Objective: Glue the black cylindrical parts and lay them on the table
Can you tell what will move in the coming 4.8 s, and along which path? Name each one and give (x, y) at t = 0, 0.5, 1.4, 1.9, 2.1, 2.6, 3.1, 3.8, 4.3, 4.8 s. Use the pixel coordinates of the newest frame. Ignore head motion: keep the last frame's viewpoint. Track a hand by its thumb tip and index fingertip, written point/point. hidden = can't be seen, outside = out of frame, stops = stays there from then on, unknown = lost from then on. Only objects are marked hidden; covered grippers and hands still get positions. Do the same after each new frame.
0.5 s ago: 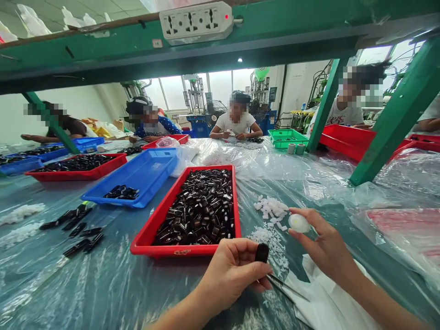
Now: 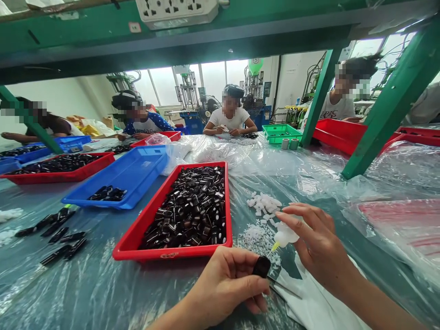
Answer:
small glue bottle with yellow nozzle: (286, 234) (286, 238) (286, 245) (286, 248) (286, 249) (286, 253) (285, 243) stops
black cylindrical plastic part: (261, 268) (262, 271) (264, 275) (264, 277) (265, 277) (267, 280) (262, 267) (256, 269) stops
left hand: (276, 281)/(269, 280) (275, 286)/(273, 286) (275, 292)/(272, 286) (276, 294)/(275, 294) (275, 296)/(275, 296) (278, 297)/(280, 301) (268, 265)/(275, 283) (267, 291)/(266, 263) (266, 287)/(267, 265) (266, 287)/(267, 266)
right hand: (306, 229)/(278, 217) (304, 227)/(277, 223) (310, 231)/(280, 227) (308, 230)/(280, 229) (305, 231)/(280, 231) (303, 233)/(279, 235) (301, 229)/(278, 226) stops

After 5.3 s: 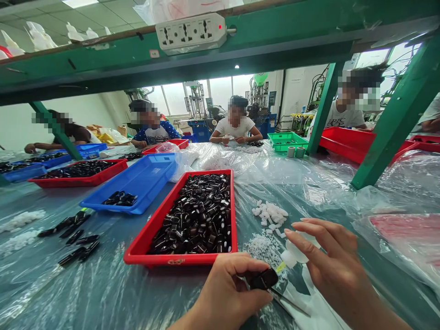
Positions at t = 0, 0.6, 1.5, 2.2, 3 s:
small glue bottle with yellow nozzle: (293, 254) (292, 252) (297, 237) (299, 242) (299, 242)
black cylindrical plastic part: (264, 280) (262, 277) (249, 260) (248, 259) (260, 274)
left hand: (273, 300)/(274, 278) (271, 297)/(273, 275) (263, 271)/(251, 259) (263, 267)/(250, 258) (272, 288)/(262, 275)
right hand: (315, 241)/(287, 236) (315, 241)/(287, 235) (288, 242)/(288, 233) (264, 308)/(262, 321) (278, 262)/(277, 272)

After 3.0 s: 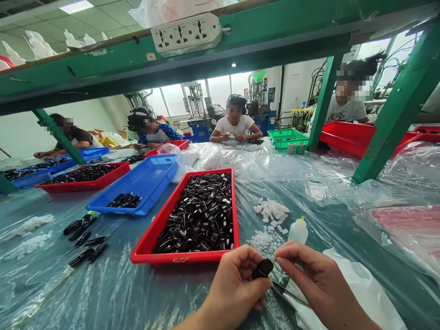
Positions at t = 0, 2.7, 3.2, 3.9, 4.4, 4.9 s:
black cylindrical plastic part: (262, 270) (121, 254) (98, 271) (107, 268) stops
black cylindrical plastic part: hidden hidden hidden hidden (215, 228) (260, 264)
left hand: (274, 283)/(264, 270) (136, 254)/(133, 242) (113, 260)/(108, 259) (218, 246)/(218, 236) (231, 228)/(227, 227) (270, 265)/(259, 251)

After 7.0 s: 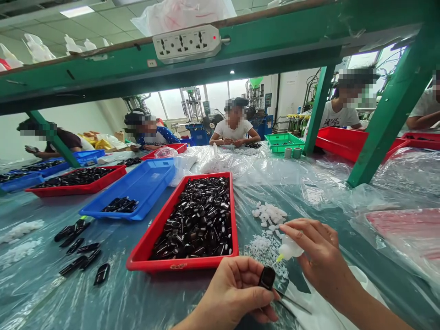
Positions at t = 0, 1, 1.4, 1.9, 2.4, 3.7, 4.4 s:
small glue bottle with yellow nozzle: (290, 247) (290, 253) (289, 255) (290, 257) (291, 260) (292, 262) (292, 265)
black cylindrical plastic part: (267, 279) (268, 282) (268, 283) (269, 285) (270, 289) stops
left hand: (281, 294)/(270, 282) (282, 297)/(272, 284) (280, 301)/(271, 285) (280, 303)/(273, 288) (283, 308)/(277, 294) (281, 307)/(273, 288) (282, 308)/(279, 294)
right hand: (308, 245)/(280, 230) (312, 248)/(280, 234) (311, 243)/(282, 235) (312, 242)/(283, 238) (311, 241)/(283, 239) (308, 246)/(285, 241) (313, 248)/(286, 243)

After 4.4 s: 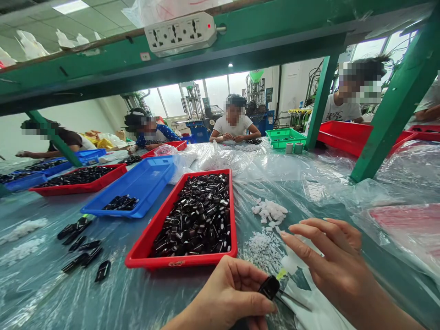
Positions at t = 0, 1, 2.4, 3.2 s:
small glue bottle with yellow nozzle: (291, 263) (292, 257) (293, 259) (293, 253)
black cylindrical plastic part: (268, 288) (260, 283) (263, 285) (259, 277)
left hand: (279, 307)/(277, 292) (278, 312)/(270, 276) (279, 303)/(268, 269) (274, 292)/(264, 266)

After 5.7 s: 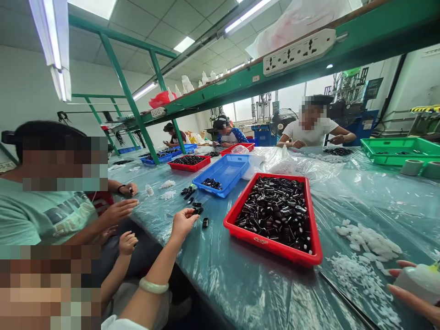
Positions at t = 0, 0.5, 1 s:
black cylindrical plastic part: (195, 212) (196, 213) (226, 226)
left hand: (196, 208)/(197, 211) (196, 209)/(197, 211) (233, 229)/(227, 221)

